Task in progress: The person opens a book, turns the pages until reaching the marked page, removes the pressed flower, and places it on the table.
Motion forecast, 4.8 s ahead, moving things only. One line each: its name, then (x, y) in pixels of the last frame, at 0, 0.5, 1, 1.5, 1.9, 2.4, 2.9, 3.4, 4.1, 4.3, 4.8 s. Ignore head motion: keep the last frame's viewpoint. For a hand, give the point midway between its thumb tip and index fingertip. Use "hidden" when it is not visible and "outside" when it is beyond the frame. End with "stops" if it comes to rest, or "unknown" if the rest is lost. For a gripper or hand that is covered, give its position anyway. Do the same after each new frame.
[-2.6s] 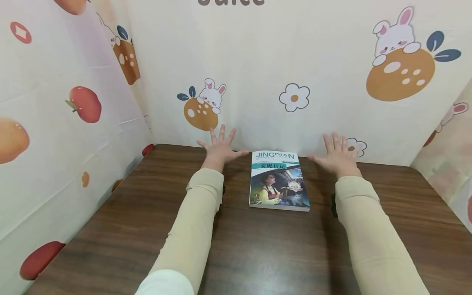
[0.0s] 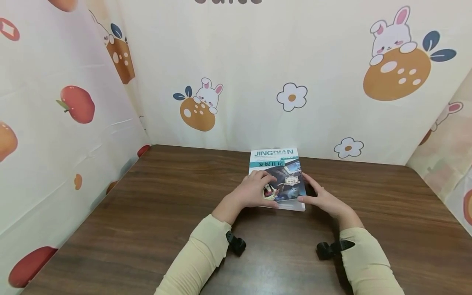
paperback book with teal and white illustrated cover: (277, 177) (276, 175) (275, 178) (271, 178) (264, 176) (256, 175) stops
left hand: (279, 194) (285, 194) (279, 176) (251, 164) (226, 166) (201, 178) (202, 186) stops

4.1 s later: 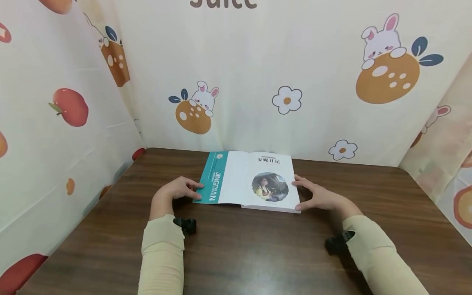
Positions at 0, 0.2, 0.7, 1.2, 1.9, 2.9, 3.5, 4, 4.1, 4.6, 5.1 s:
left hand: (201, 192) (201, 192) (202, 189) (219, 176) (280, 193) (285, 187) (262, 165) (230, 166) (225, 166) (205, 174) (195, 187)
right hand: (295, 196) (295, 196) (294, 193) (294, 190) (294, 185) (299, 188) (297, 192) unknown

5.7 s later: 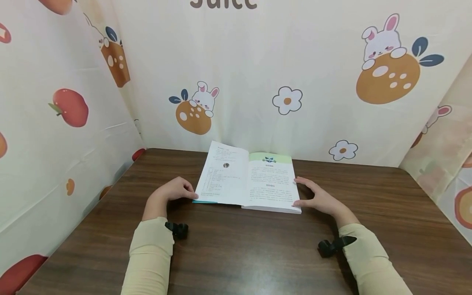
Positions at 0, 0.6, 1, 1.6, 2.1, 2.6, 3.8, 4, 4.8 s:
left hand: (194, 199) (198, 195) (202, 190) (211, 187) (213, 188) (220, 189) (282, 192) (292, 199) (293, 197)

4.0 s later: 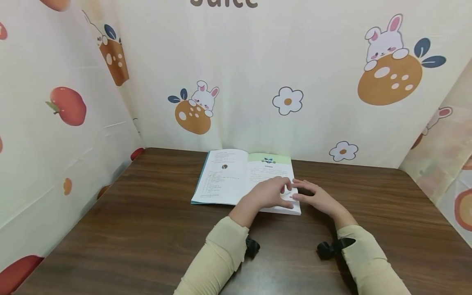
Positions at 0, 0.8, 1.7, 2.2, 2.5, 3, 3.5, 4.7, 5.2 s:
left hand: (292, 201) (293, 199) (293, 184) (282, 177) (275, 174) (256, 168) (233, 167) (195, 192) (194, 201)

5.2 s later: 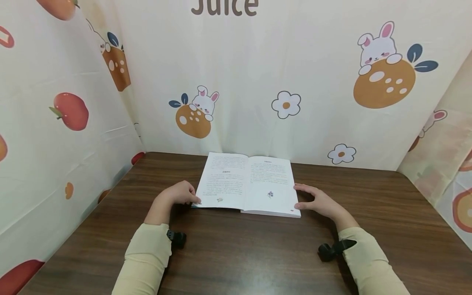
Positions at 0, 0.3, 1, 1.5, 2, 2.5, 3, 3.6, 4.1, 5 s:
left hand: (194, 204) (194, 204) (199, 199) (249, 187) (276, 197) (289, 201) (290, 199) (288, 187) (276, 174) (240, 167)

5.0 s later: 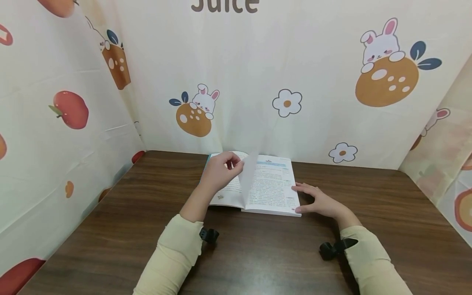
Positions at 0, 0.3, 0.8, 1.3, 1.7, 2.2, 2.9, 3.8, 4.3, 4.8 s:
left hand: (241, 165) (222, 170) (209, 176) (196, 194) (195, 199) (195, 201) (195, 201) (240, 197) (240, 195) (258, 187)

